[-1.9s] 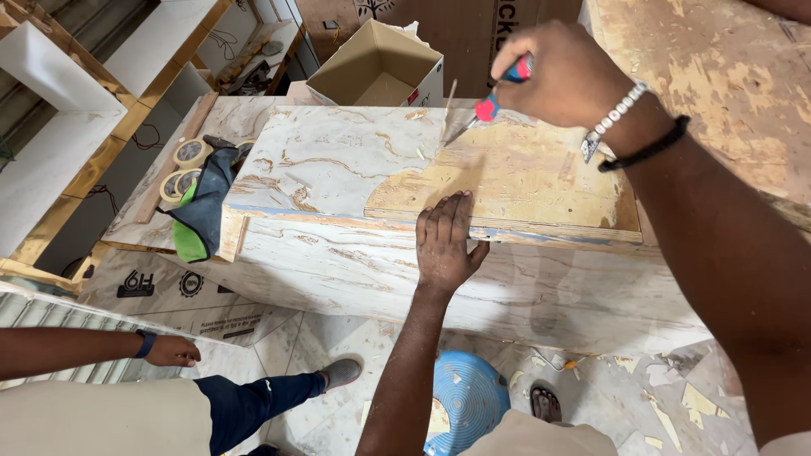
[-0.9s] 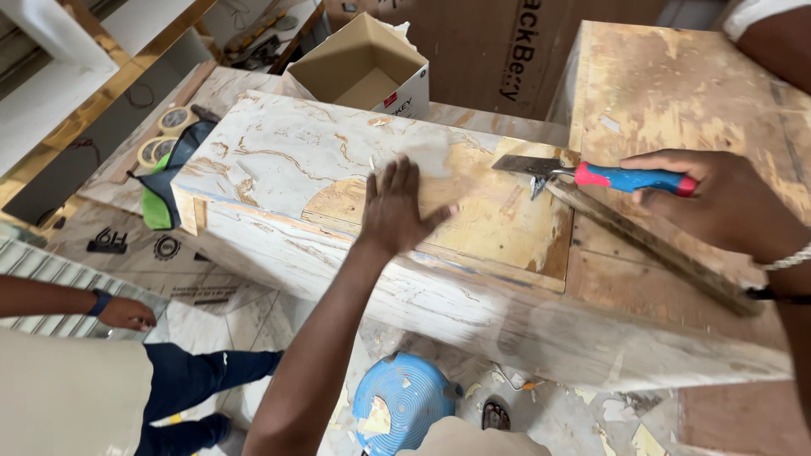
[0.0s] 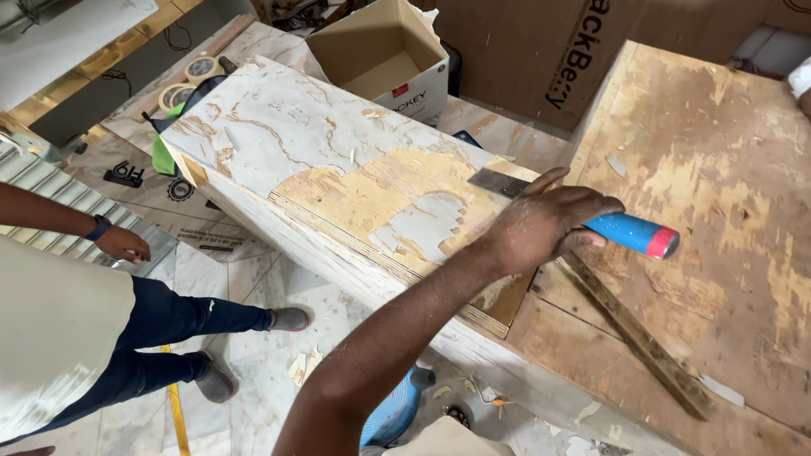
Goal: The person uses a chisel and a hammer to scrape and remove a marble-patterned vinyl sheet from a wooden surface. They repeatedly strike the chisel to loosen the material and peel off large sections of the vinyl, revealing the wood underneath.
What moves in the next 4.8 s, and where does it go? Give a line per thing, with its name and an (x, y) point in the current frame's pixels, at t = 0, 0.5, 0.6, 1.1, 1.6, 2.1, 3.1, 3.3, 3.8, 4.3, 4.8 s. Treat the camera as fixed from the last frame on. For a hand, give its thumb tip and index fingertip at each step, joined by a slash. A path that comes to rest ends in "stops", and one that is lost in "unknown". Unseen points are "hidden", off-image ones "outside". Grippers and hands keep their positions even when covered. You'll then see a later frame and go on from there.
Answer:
chisel with blue and pink handle: (577, 213) (561, 200) (565, 205) (537, 187) (531, 165) (523, 184) (539, 202) (542, 202) (535, 199) (527, 199) (501, 186)
left hand: (599, 248)/(615, 205) (587, 231)/(603, 195) (588, 236)/(608, 198) (567, 215)/(578, 176) (548, 190)/(554, 150) (540, 209)/(535, 174) (507, 282)/(465, 237) (508, 276)/(467, 236) (504, 270)/(464, 234) (495, 267)/(458, 233) (480, 179)/(445, 131)
right hand: (647, 222)/(655, 150) (634, 246)/(631, 147) (630, 238)/(640, 129) (628, 227)/(640, 118) (581, 182)/(580, 88) (539, 180)/(553, 141) (570, 210)/(564, 205) (569, 219)/(573, 229) (548, 224)/(567, 222) (538, 221)/(548, 224) (516, 207)/(536, 203)

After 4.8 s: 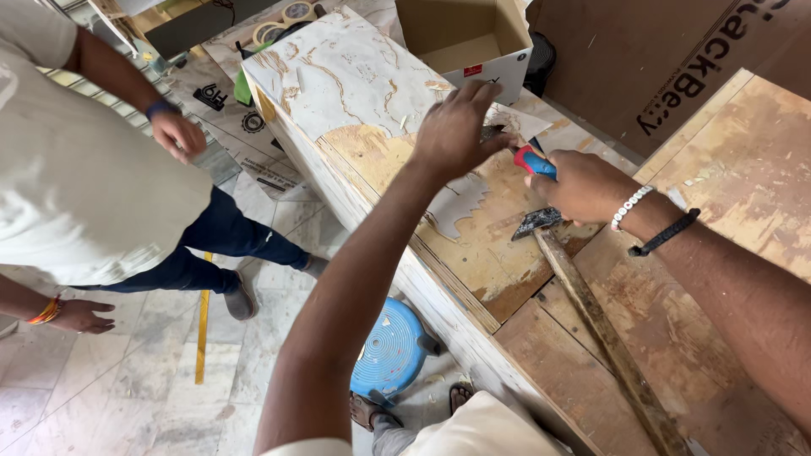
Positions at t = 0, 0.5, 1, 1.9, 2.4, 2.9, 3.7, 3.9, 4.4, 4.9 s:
chisel with blue and pink handle: (527, 158) (528, 173) (544, 176) (527, 186) (517, 196) (515, 200) (528, 195) (517, 183) (531, 174) (511, 177)
long vinyl strip with tan backing: (513, 124) (519, 137) (534, 132) (443, 228) (419, 245) stops
left hand: (510, 144)/(494, 88) (504, 168)/(521, 127) (510, 148)/(499, 138) (442, 226)/(413, 236) (449, 220)/(422, 214) (445, 218)/(426, 219) (331, 149)/(362, 134) (280, 154)/(316, 129) (435, 196)/(423, 181) (416, 201)/(402, 188)
right hand: (533, 182)/(555, 187) (534, 194)/(549, 205) (563, 192)/(545, 169) (546, 207)/(535, 182) (538, 219)/(526, 192) (535, 222)/(522, 195) (549, 215)/(537, 185) (544, 206)/(533, 177) (516, 198)/(506, 170) (537, 203)/(522, 170)

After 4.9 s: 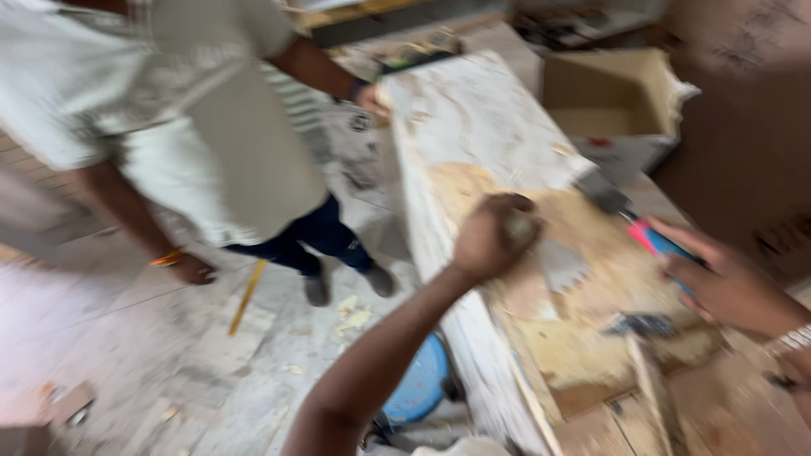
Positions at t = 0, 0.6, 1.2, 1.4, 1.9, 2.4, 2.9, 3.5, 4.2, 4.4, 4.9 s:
chisel with blue and pink handle: (641, 231) (672, 242) (639, 215) (660, 236) (651, 228) (624, 212) (628, 216) (605, 263) (593, 257) (595, 254) (593, 243)
left hand: (538, 225)/(527, 210) (513, 204)/(517, 188) (532, 199)/(528, 188) (541, 192)/(530, 188) (564, 201)/(545, 152) (538, 184)/(500, 135) (548, 195)/(521, 144) (633, 313)/(651, 288) (616, 299)/(636, 274) (624, 296)/(643, 269) (610, 285)/(635, 259)
right hand: (665, 263)/(655, 227) (704, 258)/(684, 230) (670, 243)/(651, 212) (712, 281)/(677, 239) (673, 260)/(665, 229) (639, 247)/(636, 211) (651, 225)/(652, 209) (658, 293)/(675, 228) (638, 363)/(655, 281) (610, 300)/(640, 223) (671, 378)/(686, 295)

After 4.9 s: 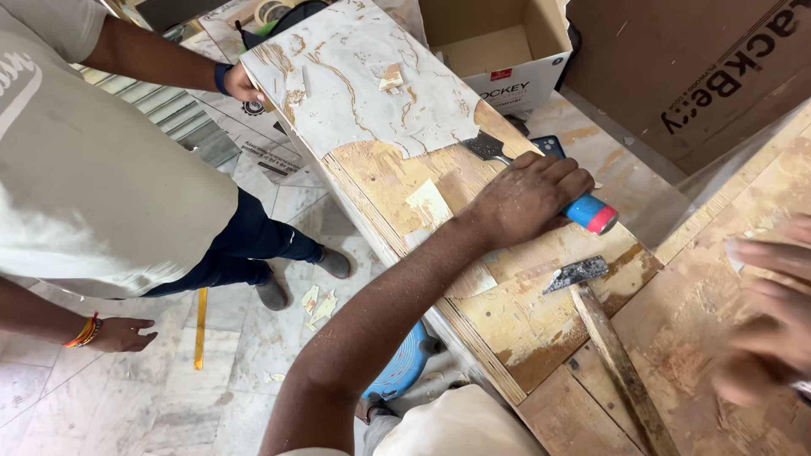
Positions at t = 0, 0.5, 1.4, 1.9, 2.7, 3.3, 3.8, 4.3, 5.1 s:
chisel with blue and pink handle: (537, 179) (532, 173) (526, 179) (513, 189) (518, 161) (531, 148) (517, 163) (491, 192) (520, 188)
jagged marble-patterned vinyl piece: (422, 238) (422, 238) (422, 238) (422, 238) (422, 238) (422, 238) (422, 238) (422, 238) (181, 227)
long vinyl strip with tan backing: (446, 232) (446, 232) (446, 232) (430, 279) (92, 303) (87, 279) (170, 334) hidden hidden
left hand: (565, 222)/(586, 188) (562, 208)/(568, 189) (551, 218)/(556, 165) (451, 246)/(394, 188) (35, 235)/(35, 212) (15, 239)/(38, 217) (26, 350)/(77, 269) (294, 271)/(289, 251) (190, 255)/(207, 248)
right hand: (669, 355)/(670, 250) (557, 268)/(553, 188) (547, 229)/(546, 147) (539, 227)/(548, 155) (551, 180)/(560, 145) (557, 177)/(567, 148) unknown

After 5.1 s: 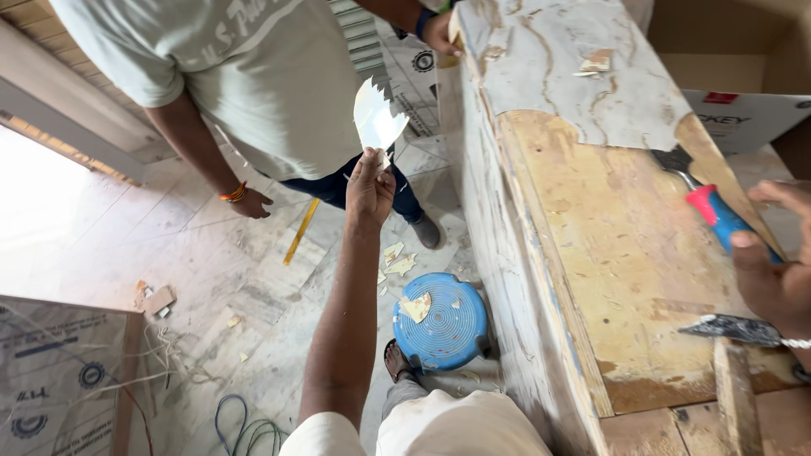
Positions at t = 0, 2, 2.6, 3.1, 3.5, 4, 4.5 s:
chisel with blue and pink handle: (705, 200) (686, 207) (713, 166) (731, 112) (730, 156) (699, 173) (692, 144)
jagged marble-patterned vinyl piece: (378, 120) (268, 90) hidden hidden hidden hidden hidden
left hand: (366, 150)/(377, 152) (387, 196)/(393, 199) (636, 151)/(635, 93) (619, 120)/(599, 117) (706, 201)/(741, 147) (749, 255)/(771, 237) (725, 217)/(734, 199)
right hand: (732, 237)/(766, 206) (726, 246)/(748, 223) (776, 177)/(792, 155) outside (809, 153)/(798, 156) (691, 220)/(703, 195) (688, 168)/(702, 159)

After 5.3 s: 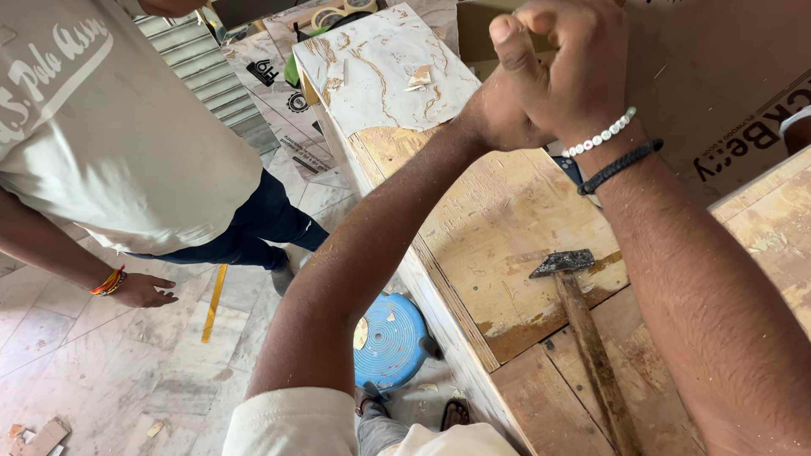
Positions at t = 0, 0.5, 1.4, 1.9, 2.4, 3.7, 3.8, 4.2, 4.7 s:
chisel with blue and pink handle: hidden hidden (525, 163) (527, 191) (537, 212) hidden hidden (512, 220) (519, 197)
hammer with wooden handle: (592, 348) (592, 348) (592, 348) (592, 348) (647, 440) outside outside outside (630, 378)
left hand: (566, 116)/(569, 79) (558, 106)/(557, 65) (595, 206)/(591, 184) (589, 227)/(585, 207) (564, 273)/(572, 250) unknown

